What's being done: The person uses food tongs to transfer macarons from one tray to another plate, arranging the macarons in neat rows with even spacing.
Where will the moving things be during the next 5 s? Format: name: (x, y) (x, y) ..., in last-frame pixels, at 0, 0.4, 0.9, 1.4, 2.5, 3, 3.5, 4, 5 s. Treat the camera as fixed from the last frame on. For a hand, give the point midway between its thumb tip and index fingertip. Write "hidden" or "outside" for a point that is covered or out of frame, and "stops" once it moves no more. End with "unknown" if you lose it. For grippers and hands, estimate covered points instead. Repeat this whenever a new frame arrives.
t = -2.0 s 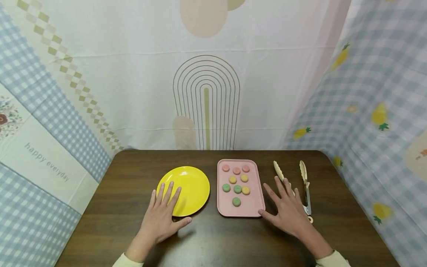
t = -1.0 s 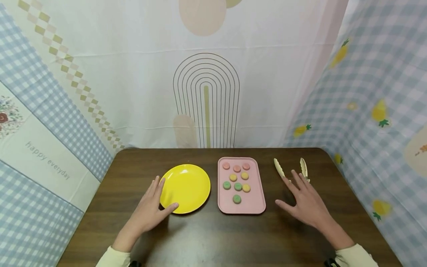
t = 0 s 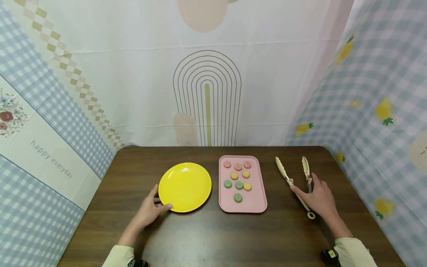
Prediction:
cream-tipped metal tongs: (300, 183) (300, 183) (300, 183) (300, 183) (309, 175) (301, 179) (293, 184) (280, 194) (269, 202)
right hand: (304, 179) (303, 185) (302, 187) (302, 186) (312, 182) (307, 186) (299, 190) (287, 198) (276, 207)

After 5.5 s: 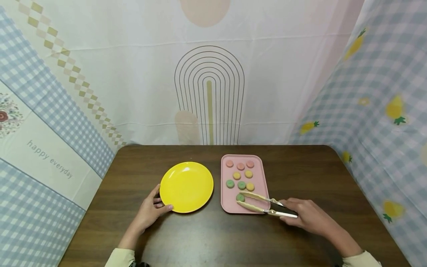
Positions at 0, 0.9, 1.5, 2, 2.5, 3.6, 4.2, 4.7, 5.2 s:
cream-tipped metal tongs: (272, 206) (272, 194) (262, 181) (247, 172) (231, 167) (203, 175) (202, 176) (202, 175) (210, 169)
green macaron: (240, 198) (240, 182) (229, 171) (216, 165) (200, 161) (180, 172) stops
right hand: (279, 210) (280, 200) (271, 186) (256, 176) (237, 171) (212, 178) (211, 180) (211, 177) (218, 175)

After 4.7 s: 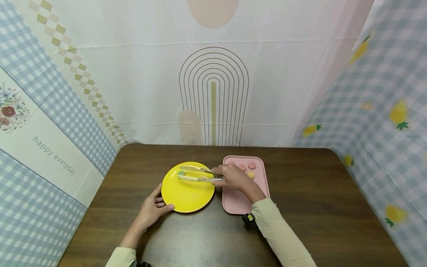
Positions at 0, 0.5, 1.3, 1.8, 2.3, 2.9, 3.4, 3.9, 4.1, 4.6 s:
cream-tipped metal tongs: (204, 175) (212, 169) (247, 174) (265, 182) (278, 191) (281, 199) (282, 201) (282, 201) (284, 200) (274, 191)
yellow macaron: (252, 188) (252, 188) (252, 188) (252, 188) (252, 188) (252, 188) (252, 188) (252, 187) (253, 184) (242, 176)
right hand: (213, 177) (221, 175) (255, 180) (272, 188) (285, 197) (289, 204) (290, 205) (291, 206) (291, 205) (280, 195)

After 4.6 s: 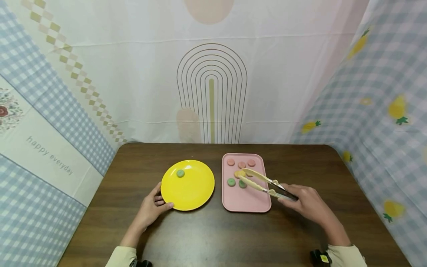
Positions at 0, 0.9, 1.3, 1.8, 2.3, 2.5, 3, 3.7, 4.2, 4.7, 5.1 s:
cream-tipped metal tongs: (274, 188) (234, 173) (220, 172) (215, 174) (216, 175) (217, 174) (234, 170) (263, 179) (270, 190) (271, 195) (272, 195)
yellow macaron: (242, 174) (205, 165) (193, 167) (190, 170) stops
right hand: (279, 192) (241, 178) (227, 176) (224, 180) (225, 182) (225, 179) (241, 175) (270, 183) (278, 195) (278, 199) (279, 200)

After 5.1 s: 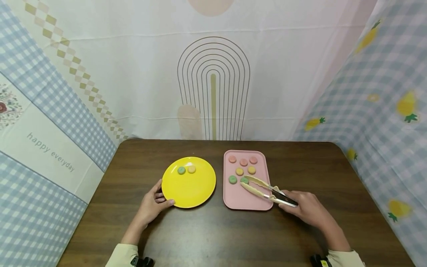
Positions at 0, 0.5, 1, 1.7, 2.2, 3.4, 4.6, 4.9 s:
cream-tipped metal tongs: (274, 193) (274, 194) (274, 192) (265, 168) (252, 162) (221, 165) (224, 166) (236, 166)
green macaron: (244, 180) (244, 181) (244, 177) (234, 157) (230, 156) (205, 162) (200, 170) (200, 170)
right hand: (281, 198) (282, 199) (282, 196) (272, 173) (258, 167) (229, 171) (233, 171) (242, 170)

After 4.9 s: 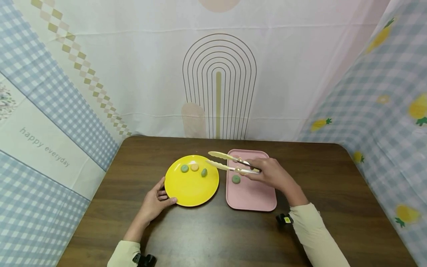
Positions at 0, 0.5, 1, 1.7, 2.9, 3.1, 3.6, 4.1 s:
cream-tipped metal tongs: (239, 165) (263, 171) (269, 181) (266, 188) (265, 186) (262, 183) (247, 174) (226, 173)
green macaron: (236, 179) (236, 179) (236, 179) (236, 179) (233, 175) (230, 172) (215, 165) (196, 168)
right hand: (246, 170) (271, 175) (277, 185) (274, 192) (273, 190) (269, 186) (255, 180) (234, 178)

